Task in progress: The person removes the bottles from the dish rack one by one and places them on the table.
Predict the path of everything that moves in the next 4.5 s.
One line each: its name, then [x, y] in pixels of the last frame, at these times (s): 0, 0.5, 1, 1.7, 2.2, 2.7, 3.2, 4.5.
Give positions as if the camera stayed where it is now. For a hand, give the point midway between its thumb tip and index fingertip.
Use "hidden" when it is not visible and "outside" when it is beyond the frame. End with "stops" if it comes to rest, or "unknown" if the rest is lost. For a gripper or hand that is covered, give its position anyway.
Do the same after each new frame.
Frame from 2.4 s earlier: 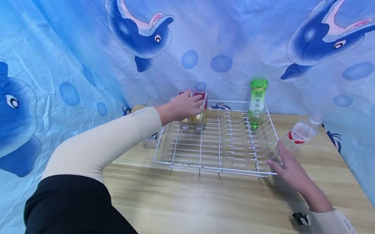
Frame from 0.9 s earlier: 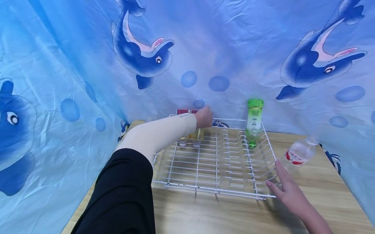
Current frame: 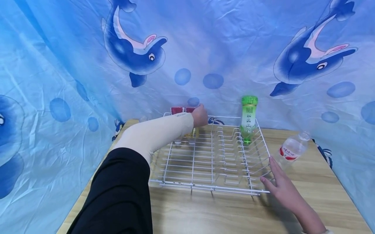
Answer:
tea bottle with red and gold label: [192, 125] [194, 122] [200, 116] [202, 117] [207, 125] [213, 128] [216, 130] [216, 136]
left hand: [196, 120] [197, 118] [196, 111] [195, 113] [201, 122] [204, 129] [208, 131] [210, 141]

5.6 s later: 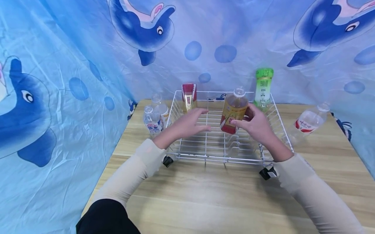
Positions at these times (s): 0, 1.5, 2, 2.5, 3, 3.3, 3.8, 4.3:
tea bottle with red and gold label: [234, 112] [295, 119] [318, 129] [324, 141] [320, 144] [318, 143] stops
right hand: [232, 113] [296, 119] [318, 131] [325, 142] [322, 144] [320, 144] stops

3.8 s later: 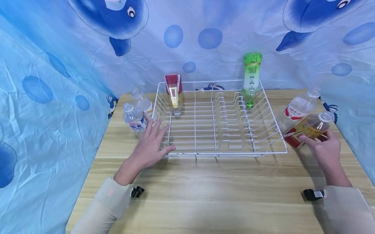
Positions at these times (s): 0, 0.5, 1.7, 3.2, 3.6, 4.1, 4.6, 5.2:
tea bottle with red and gold label: [308, 130] [306, 130] [301, 127] stops
left hand: [169, 135] [169, 136] [157, 140] [154, 140] stops
right hand: [309, 129] [308, 129] [298, 107] [180, 87] [172, 89] [168, 94] stops

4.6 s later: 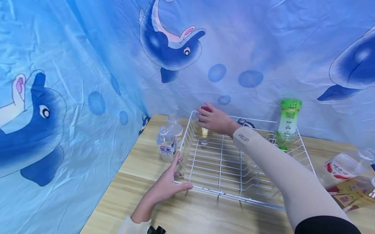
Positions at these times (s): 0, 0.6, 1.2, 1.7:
tea bottle with red and gold label: [204, 125] [204, 125] [208, 122] [219, 117]
right hand: [201, 124] [201, 124] [204, 120] [218, 116]

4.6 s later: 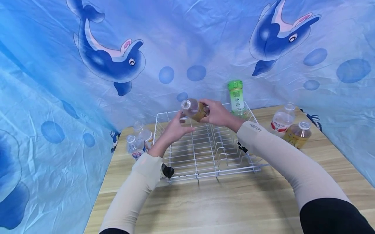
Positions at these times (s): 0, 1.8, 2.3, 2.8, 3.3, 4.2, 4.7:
tea bottle with red and gold label: [196, 110] [196, 112] [192, 116] [175, 121] [152, 134] [131, 151] [132, 158]
left hand: [187, 117] [195, 119] [190, 122] [174, 131] [149, 145] [128, 161] [129, 166]
right hand: [194, 113] [208, 164] unknown

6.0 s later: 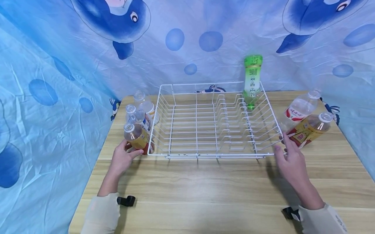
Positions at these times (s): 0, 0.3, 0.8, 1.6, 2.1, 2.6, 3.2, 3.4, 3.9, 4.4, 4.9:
tea bottle with red and gold label: [138, 139] [138, 139] [138, 140] [145, 144] stops
left hand: [134, 144] [134, 143] [134, 145] [120, 135] [132, 123] [169, 115] [208, 107] [215, 100] [229, 86] [246, 77] [249, 73]

